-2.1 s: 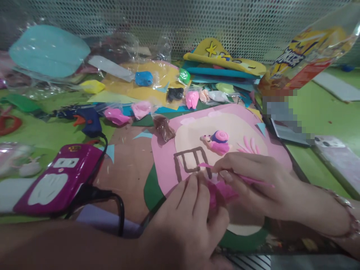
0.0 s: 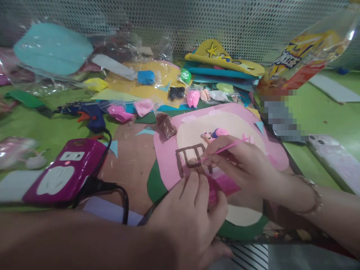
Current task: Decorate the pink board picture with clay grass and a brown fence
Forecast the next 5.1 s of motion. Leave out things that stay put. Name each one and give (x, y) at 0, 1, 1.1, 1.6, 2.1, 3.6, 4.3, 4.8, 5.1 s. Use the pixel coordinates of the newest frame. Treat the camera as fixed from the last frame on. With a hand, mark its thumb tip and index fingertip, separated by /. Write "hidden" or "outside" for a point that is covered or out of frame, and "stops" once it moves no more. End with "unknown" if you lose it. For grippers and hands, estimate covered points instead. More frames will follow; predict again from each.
thin pink clay sculpting tool: (223, 149) (222, 150) (222, 150) (223, 151) (242, 145) (242, 143) (228, 152) (226, 152) (228, 141)
left hand: (230, 250)/(220, 193) (231, 247)/(220, 189) (231, 247)/(220, 189) (231, 248)/(220, 190) (228, 240)/(219, 184) (228, 225)/(216, 176) (230, 243)/(221, 191) (229, 242)/(220, 191) (228, 239)/(218, 188)
right hand: (213, 158)/(208, 159) (214, 155)/(209, 158) (213, 155)/(209, 159) (213, 156)/(208, 161) (222, 150)/(217, 153) (226, 148)/(220, 147) (218, 159)/(214, 161) (219, 156)/(216, 160) (225, 156)/(224, 161)

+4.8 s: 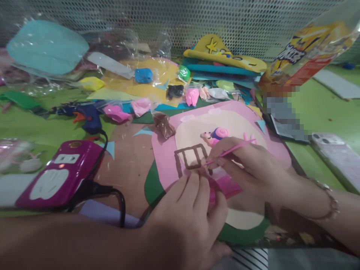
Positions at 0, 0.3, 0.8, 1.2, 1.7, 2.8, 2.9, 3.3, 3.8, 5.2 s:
thin pink clay sculpting tool: (226, 153) (229, 142) (211, 166) (211, 167) (215, 165) (215, 164) (213, 165) (213, 166) (217, 163) (214, 166)
left hand: (230, 246)/(220, 193) (228, 243)/(218, 190) (228, 244)/(216, 193) (228, 248)/(217, 195) (225, 241)/(214, 194) (225, 240)/(215, 192) (226, 242)/(215, 193) (225, 241)/(214, 195) (222, 239)/(214, 193) (223, 242)/(213, 194)
right hand: (219, 158)/(216, 162) (226, 157)/(224, 163) (230, 183)/(222, 182) (226, 181)/(225, 187) (223, 182)/(225, 188) (228, 182)/(224, 185) (229, 183)/(225, 186) (230, 184)/(223, 184) (228, 183)/(224, 184) (226, 185)/(226, 187)

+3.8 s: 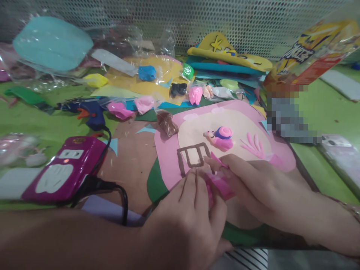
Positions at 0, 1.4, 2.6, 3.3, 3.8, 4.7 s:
thin pink clay sculpting tool: (219, 162) (216, 164) (217, 164) (213, 171) (209, 164) (220, 144)
left hand: (222, 237)/(215, 192) (224, 240)/(215, 193) (222, 236)/(212, 194) (221, 235)/(211, 192) (219, 236)/(213, 191) (226, 223)/(214, 170)
right hand: (230, 182)/(226, 183) (228, 184)/(227, 186) (232, 182)/(221, 178) (231, 187)/(209, 173) (226, 178)/(208, 168) (225, 153)/(211, 147)

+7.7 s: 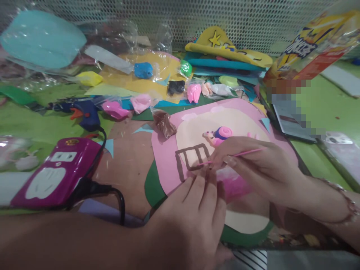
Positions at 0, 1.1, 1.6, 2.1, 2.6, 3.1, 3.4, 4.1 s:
thin pink clay sculpting tool: (233, 156) (239, 174) (239, 172) (240, 174) (240, 175) (240, 174) (245, 160) (245, 162)
left hand: (232, 247)/(223, 187) (230, 249)/(222, 190) (232, 245)/(222, 189) (232, 246)/(223, 188) (232, 249)/(223, 188) (230, 247)/(222, 188) (227, 233)/(219, 179) (226, 234)/(226, 182)
right hand: (227, 159)/(214, 166) (231, 177)/(215, 180) (232, 176)/(216, 177) (234, 178)/(217, 179) (231, 178)/(214, 179) (232, 176)/(215, 177) (235, 162)/(218, 165) (231, 164)/(217, 166)

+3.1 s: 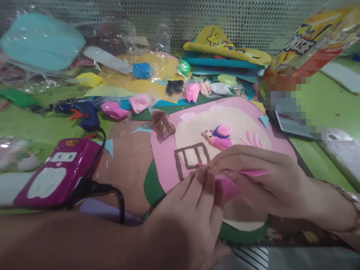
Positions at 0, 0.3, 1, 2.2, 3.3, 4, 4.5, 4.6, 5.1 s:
thin pink clay sculpting tool: (238, 172) (242, 158) (242, 160) (226, 171) (226, 165) (226, 167) (226, 165) (226, 171) (225, 167)
left hand: (229, 245)/(221, 186) (226, 231)/(217, 178) (225, 231)/(224, 180) (221, 236)/(207, 187) (220, 234)/(211, 185) (219, 236)/(212, 188) (220, 237)/(214, 188) (223, 241)/(217, 189) (224, 243)/(217, 194)
right hand: (230, 174)/(212, 175) (233, 160)/(216, 163) (229, 162)/(215, 165) (219, 171)/(201, 171) (221, 168)/(204, 170) (221, 171)/(203, 174) (221, 169)/(202, 170) stops

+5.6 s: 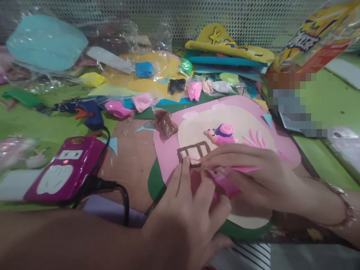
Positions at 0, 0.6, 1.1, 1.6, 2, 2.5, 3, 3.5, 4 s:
thin pink clay sculpting tool: (228, 168) (231, 171) (241, 156) (230, 161) (231, 164) (229, 163) (226, 165) (233, 159) (235, 158)
left hand: (228, 240)/(220, 191) (227, 241)/(220, 192) (223, 242)/(226, 188) (239, 249)/(238, 197) (240, 254)/(233, 192) (233, 250)/(227, 199) (228, 248)/(225, 196) (236, 266)/(223, 188) (233, 263)/(229, 186)
right hand: (222, 166)/(203, 169) (226, 170)/(207, 172) (232, 159)/(214, 158) (225, 162)/(208, 162) (225, 166)/(206, 168) (224, 165)/(205, 167) (223, 168)/(204, 172) (226, 162)/(209, 160) (228, 162)/(211, 158)

